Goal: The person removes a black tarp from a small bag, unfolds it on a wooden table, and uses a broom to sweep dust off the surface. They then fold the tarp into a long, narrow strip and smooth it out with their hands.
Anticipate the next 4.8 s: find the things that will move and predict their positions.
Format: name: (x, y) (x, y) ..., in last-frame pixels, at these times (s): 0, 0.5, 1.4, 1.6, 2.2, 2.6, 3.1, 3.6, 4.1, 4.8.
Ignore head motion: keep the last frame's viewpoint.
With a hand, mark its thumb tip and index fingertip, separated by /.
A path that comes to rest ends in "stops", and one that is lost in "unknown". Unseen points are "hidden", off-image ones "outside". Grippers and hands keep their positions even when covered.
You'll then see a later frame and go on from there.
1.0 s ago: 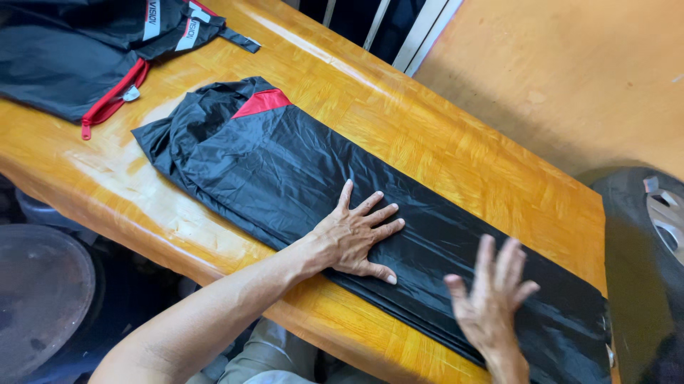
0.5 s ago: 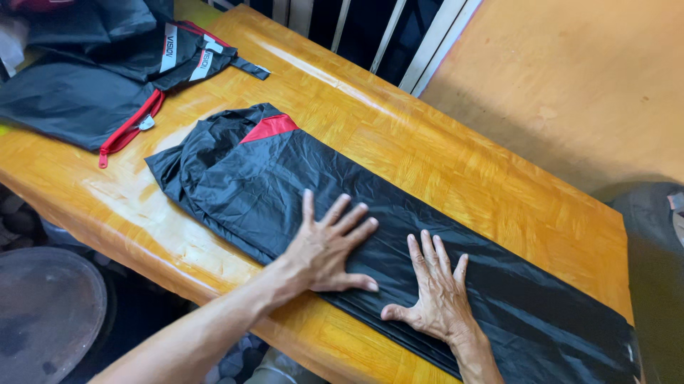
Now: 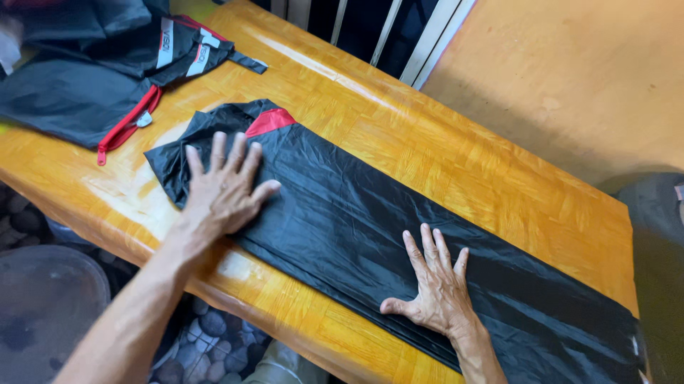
black tarp with red patch: (383, 237) (391, 241) (390, 222) (385, 226) (396, 240) (383, 251) (376, 254) stops
left hand: (287, 194)/(271, 154) (409, 297)/(412, 256) (421, 314)/(432, 270) (423, 302)/(429, 271) (422, 305)/(427, 272) (405, 301)/(404, 270) (350, 276)/(355, 243) (346, 279)/(356, 228) (296, 236)/(284, 206) (388, 282)/(395, 273)
right hand: (380, 314)/(409, 239) (383, 313)/(418, 234) (437, 215)/(443, 202) (436, 215)/(443, 204) (437, 279)/(430, 271) (417, 303)/(414, 286) (420, 305)/(402, 289) (420, 308)/(406, 292) (416, 310)/(403, 294) (395, 314)/(407, 292)

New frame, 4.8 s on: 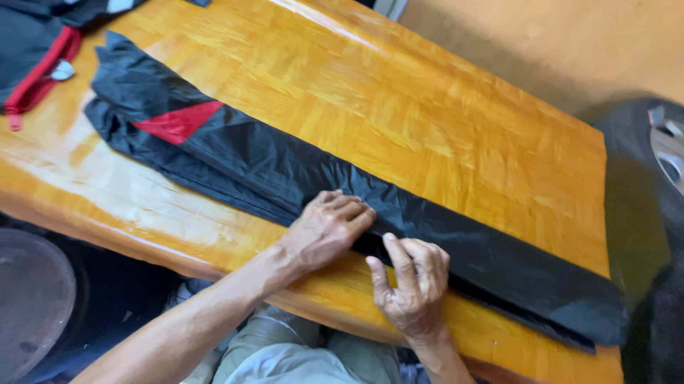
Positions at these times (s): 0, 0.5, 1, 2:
black tarp with red patch: (347, 203) (355, 197) (376, 208) (354, 197)
right hand: (373, 263)/(384, 240) (358, 276)/(379, 239) (463, 292)/(479, 264) (375, 216)/(386, 186)

